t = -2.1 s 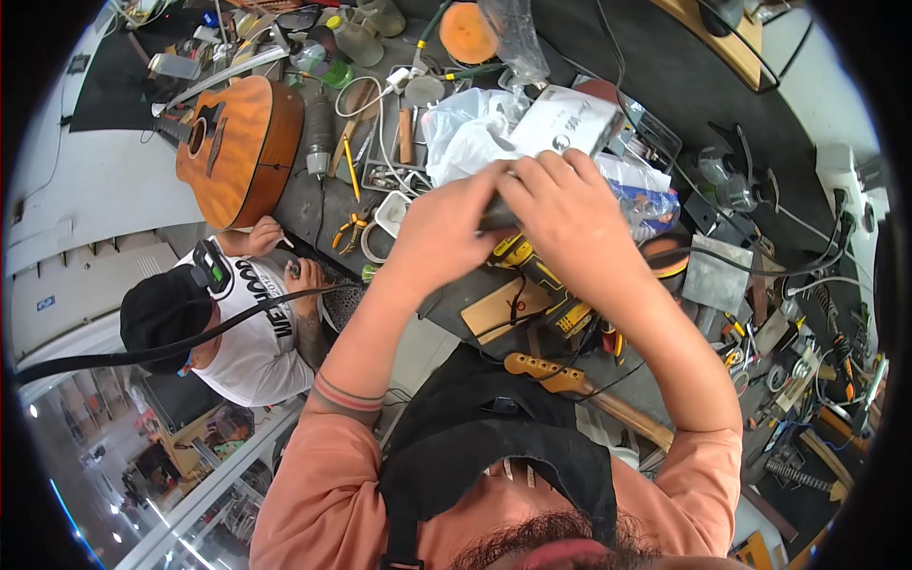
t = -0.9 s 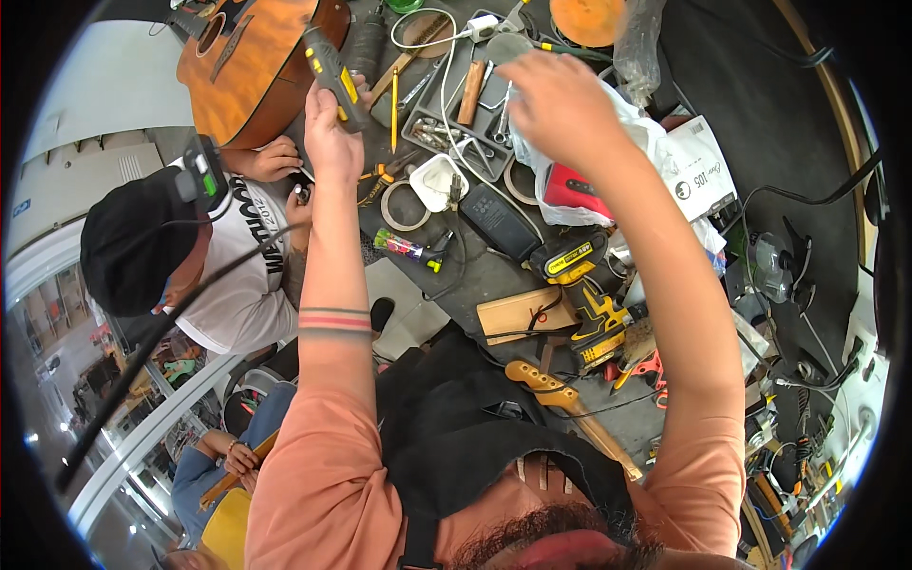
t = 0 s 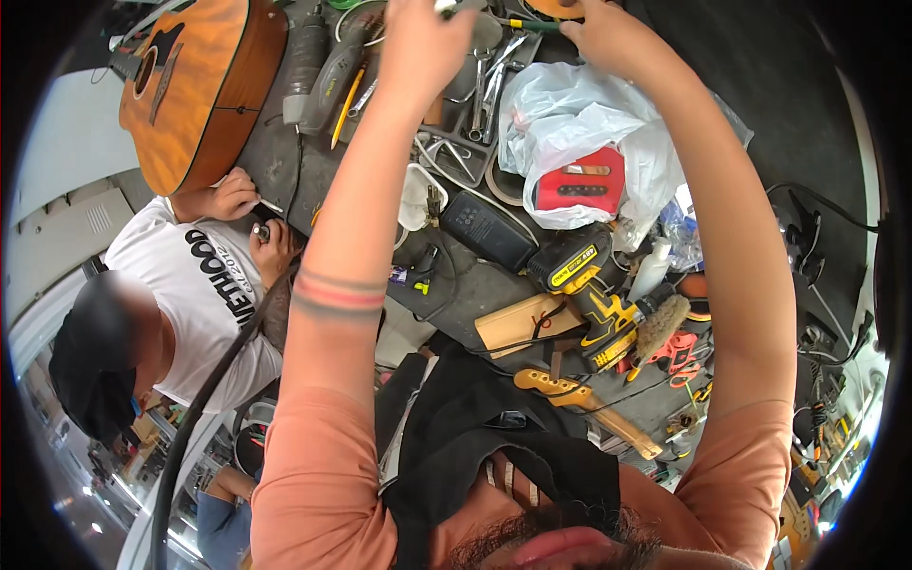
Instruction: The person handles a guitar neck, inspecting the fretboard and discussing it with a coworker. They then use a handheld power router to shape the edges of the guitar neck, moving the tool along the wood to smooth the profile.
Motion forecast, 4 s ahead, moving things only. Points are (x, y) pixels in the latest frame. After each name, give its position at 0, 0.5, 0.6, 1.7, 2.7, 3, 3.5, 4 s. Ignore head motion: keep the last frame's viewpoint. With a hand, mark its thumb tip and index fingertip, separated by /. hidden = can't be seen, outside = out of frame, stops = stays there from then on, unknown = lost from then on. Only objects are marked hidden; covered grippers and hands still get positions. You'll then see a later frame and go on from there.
round orange polishing pad: (556, 7) (511, 10) (493, 34) (457, 10) (425, 17) stops
green and yellow handled tool: (530, 24) outside outside (478, 81) stops
left hand: (476, 16)/outside outside (405, 16)/outside (414, 22)/outside (412, 37)/(380, 14) stops
right hand: (571, 19)/outside (527, 60)/(517, 6) (512, 106)/(484, 66) (580, 41)/(561, 9) (608, 56)/(596, 47) (607, 52)/(602, 36) (571, 11)/(562, 1) (615, 17)/(603, 1)

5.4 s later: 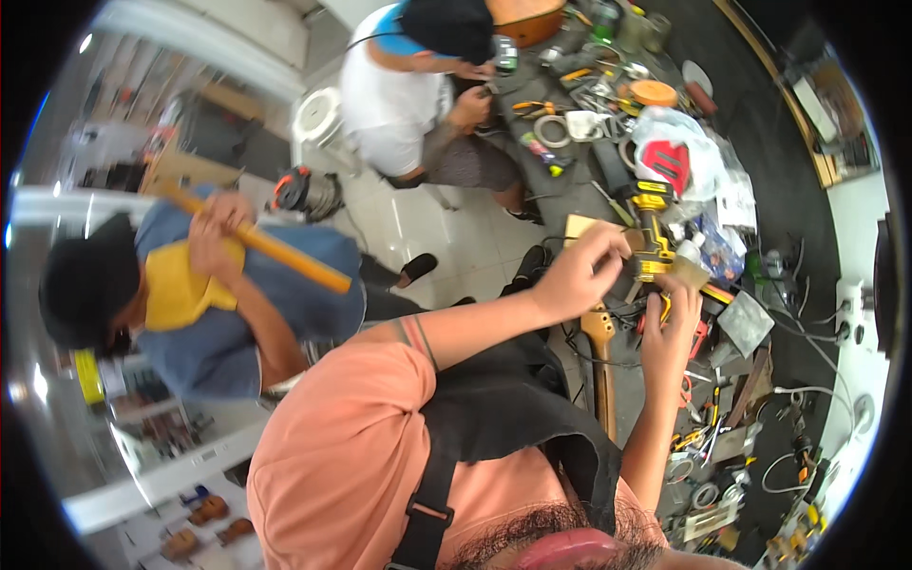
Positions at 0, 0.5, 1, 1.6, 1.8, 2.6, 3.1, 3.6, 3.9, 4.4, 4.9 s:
guitar neck with block inlays: (256, 239) (256, 239) (256, 239) (226, 229) (223, 243) (251, 419) outside (549, 553) (537, 564) (551, 501) (607, 492)
wooden guitar neck with headstock: (604, 385) (597, 367) (600, 360) (607, 368) (606, 375) (604, 410) stops
left hand: (619, 264)/(623, 254) (550, 364)/(555, 346) (555, 390)/(567, 376) (309, 225)/(294, 230) (269, 225)/(258, 219) (305, 334)/(338, 327) (459, 477)/(482, 459) (550, 485)/(551, 478) (545, 492)/(551, 482) (527, 455)/(531, 433) (560, 419)/(583, 410)
right hand: (658, 299)/(663, 280) (591, 357)/(596, 340) (588, 394)/(591, 379) (575, 415)/(577, 403) (561, 431)/(564, 420) (428, 447)/(432, 432) (519, 509)/(518, 488) (590, 485)/(583, 471) (587, 490)/(578, 477) (570, 438)/(560, 429) (595, 448)/(599, 432)

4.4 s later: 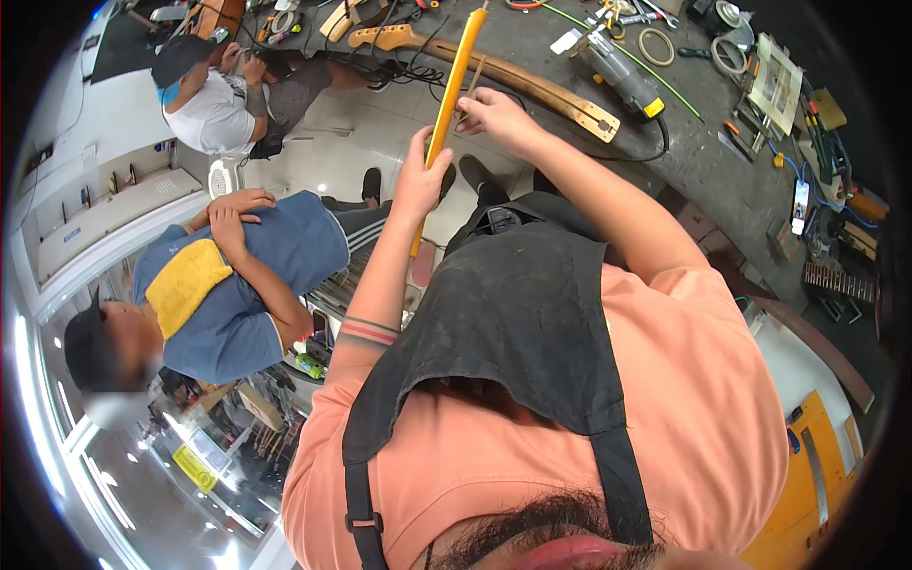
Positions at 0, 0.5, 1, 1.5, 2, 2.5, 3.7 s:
guitar neck with block inlays: (445, 125) (534, 83) (572, 108) (576, 104) (580, 108) (582, 111) (552, 104)
left hand: (448, 150)/(432, 135) (454, 107)/(455, 79) (494, 81)/(512, 57) (500, 76)/(521, 47) (503, 83)/(522, 51) (506, 90)/(527, 57) (543, 48)/(547, 64)
right hand: (459, 99)/(455, 108) (513, 90)/(506, 81) (547, 100)/(526, 95) (556, 93)/(536, 92) (559, 95)/(545, 96) (562, 96)/(545, 97) (634, 85)/(628, 86)

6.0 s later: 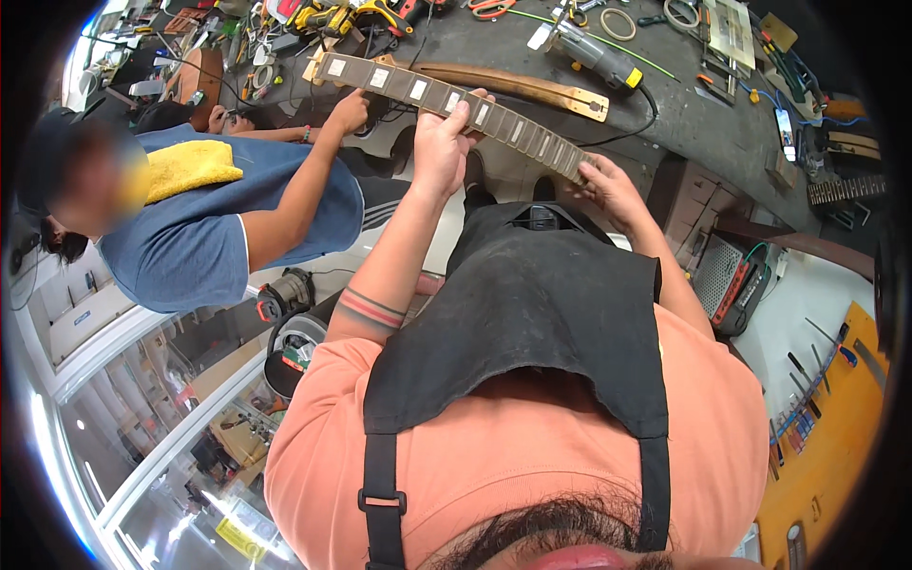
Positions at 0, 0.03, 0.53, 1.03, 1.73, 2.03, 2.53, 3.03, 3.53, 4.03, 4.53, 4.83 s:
guitar neck with block inlays: (463, 107) (465, 109) (478, 101) (473, 116) (462, 97) (455, 90) (449, 82) (446, 74) (415, 57) (435, 45) (457, 42) (473, 43)
left hand: (463, 100)/(476, 93) (462, 99)/(477, 93) (442, 89)/(443, 71) (452, 125)/(446, 83) (334, 101)/(344, 61) (328, 93)/(341, 56) (300, 80)/(309, 48) (305, 74)/(306, 44) (354, 54)/(338, 15) (394, 44)/(382, 14) (417, 32)/(424, 9) (440, 30)/(443, 7)
right hand: (579, 165)/(571, 158) (585, 163)/(577, 155) (643, 139)/(634, 117) (656, 138)/(640, 114) (623, 160)/(613, 80) (614, 145)/(609, 76) (608, 136)/(605, 96) (612, 127)/(605, 88) (638, 103)/(612, 81) (664, 93)/(640, 80) (688, 104)/(661, 89) (703, 111)/(678, 91)

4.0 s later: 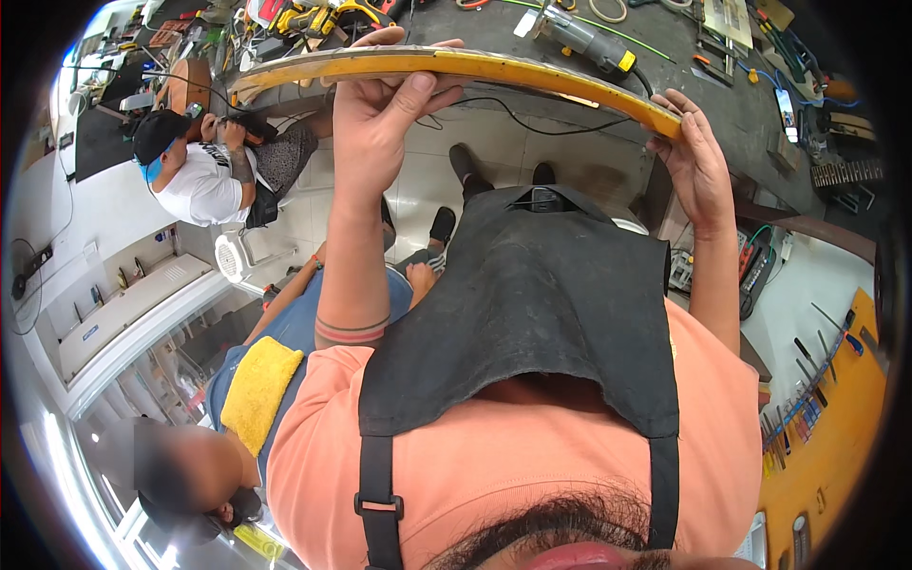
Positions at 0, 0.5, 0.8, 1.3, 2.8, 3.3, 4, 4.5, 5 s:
guitar neck with block inlays: (463, 63) (487, 59) (506, 62) (510, 76) (548, 106) (521, 102) (506, 108) (509, 117) (518, 115)
left hand: (425, 70)/(405, 31) (455, 60)/(457, 27) (486, 64)/(481, 29) (504, 96)/(491, 45) (442, 111)/(460, 73) (492, 121)/(494, 80) (498, 138)/(498, 98) (493, 148)/(490, 108) (501, 141)/(501, 107)
right hand: (692, 114)/(666, 93) (712, 122)/(684, 101) (727, 128)/(701, 103) (728, 140)/(710, 108) (709, 176)/(697, 116) (697, 153)/(686, 116) (679, 142)/(664, 119) (676, 144)/(659, 122) (685, 153)/(666, 133)

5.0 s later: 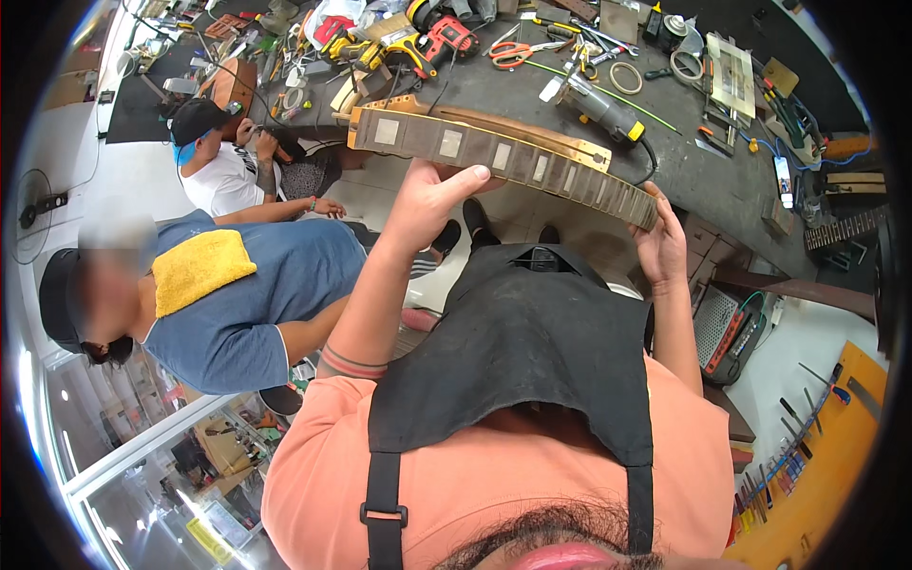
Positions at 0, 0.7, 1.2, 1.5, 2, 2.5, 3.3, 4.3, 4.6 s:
guitar neck with block inlays: (507, 155) (528, 160) (526, 150) (420, 99) (468, 176) (492, 162) (493, 166) (488, 174) (486, 175)
left hand: (483, 166)/(489, 142) (491, 161)/(498, 147) (480, 139)/(482, 118) (380, 88)/(383, 67) (448, 164)/(451, 162) (473, 152)/(481, 153) (485, 160)/(489, 155) (492, 173)/(495, 168) (490, 175)/(491, 171)
right hand: (663, 201)/(648, 183) (671, 206)/(658, 187) (667, 206)/(655, 186) (594, 192)/(588, 148) (574, 211)/(566, 202) (587, 212)/(585, 189) (593, 201)/(589, 191) (592, 206)/(582, 204) (591, 207)/(582, 204)

